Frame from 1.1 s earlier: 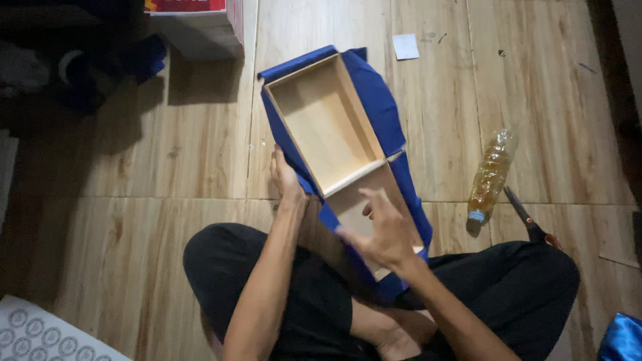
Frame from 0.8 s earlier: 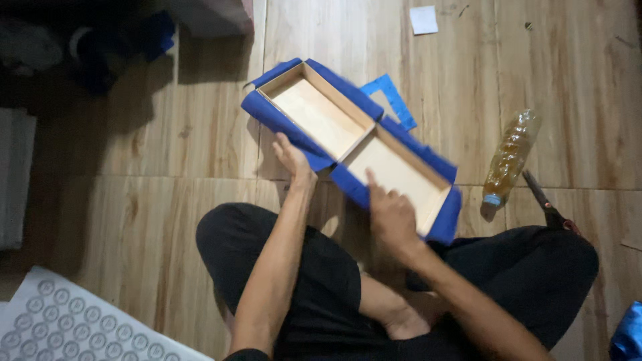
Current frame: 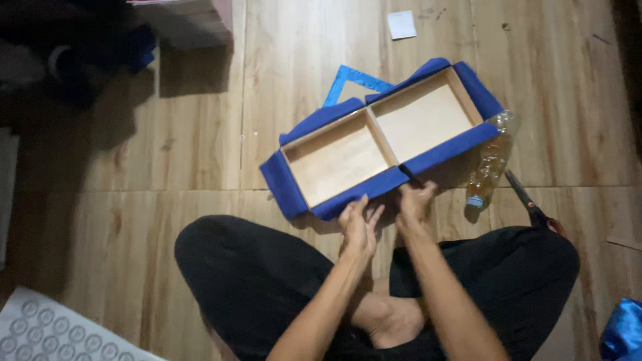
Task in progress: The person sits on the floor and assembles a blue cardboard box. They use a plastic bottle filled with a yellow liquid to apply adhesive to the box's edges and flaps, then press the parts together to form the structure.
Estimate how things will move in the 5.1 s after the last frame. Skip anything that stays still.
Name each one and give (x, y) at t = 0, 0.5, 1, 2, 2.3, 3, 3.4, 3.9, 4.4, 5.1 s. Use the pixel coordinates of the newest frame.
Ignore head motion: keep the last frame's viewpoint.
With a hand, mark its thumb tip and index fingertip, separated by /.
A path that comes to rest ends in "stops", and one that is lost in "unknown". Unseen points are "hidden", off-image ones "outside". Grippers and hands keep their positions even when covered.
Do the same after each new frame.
hinged wooden box with blue covering: (379, 138) (385, 135) (375, 112) (372, 109) (367, 110) stops
left hand: (367, 195)/(364, 205) (349, 168)/(345, 166) (363, 176)/(369, 172) (365, 191)/(380, 161) (364, 193)/(379, 161) (365, 193)/(379, 158) (361, 190)/(379, 156) (359, 191)/(380, 156) (359, 191)/(380, 157) (389, 163)/(380, 166)
right hand: (399, 185)/(427, 180) (398, 194)/(429, 189) (419, 134)/(417, 125) (409, 140)/(423, 135) (402, 112)/(423, 105) (402, 131)/(418, 120) (398, 184)/(414, 171) (397, 211)/(416, 196) (402, 164)/(421, 152) (399, 140)/(417, 130)

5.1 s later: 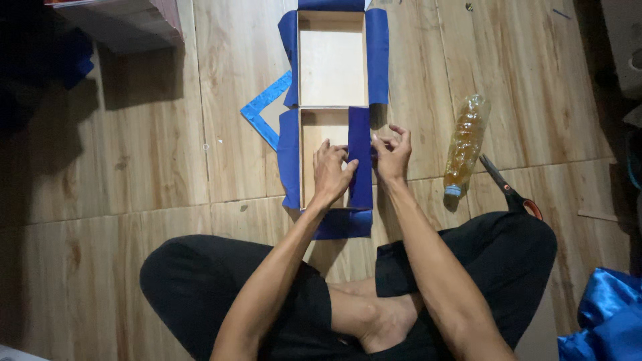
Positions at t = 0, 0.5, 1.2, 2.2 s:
left hand: (363, 163)/(354, 166) (360, 168)/(352, 170) (363, 175)/(352, 175) (361, 176)/(353, 174)
right hand: (370, 137)/(389, 125) (367, 104)/(390, 95) (363, 102)/(387, 87) (374, 171)/(390, 155)

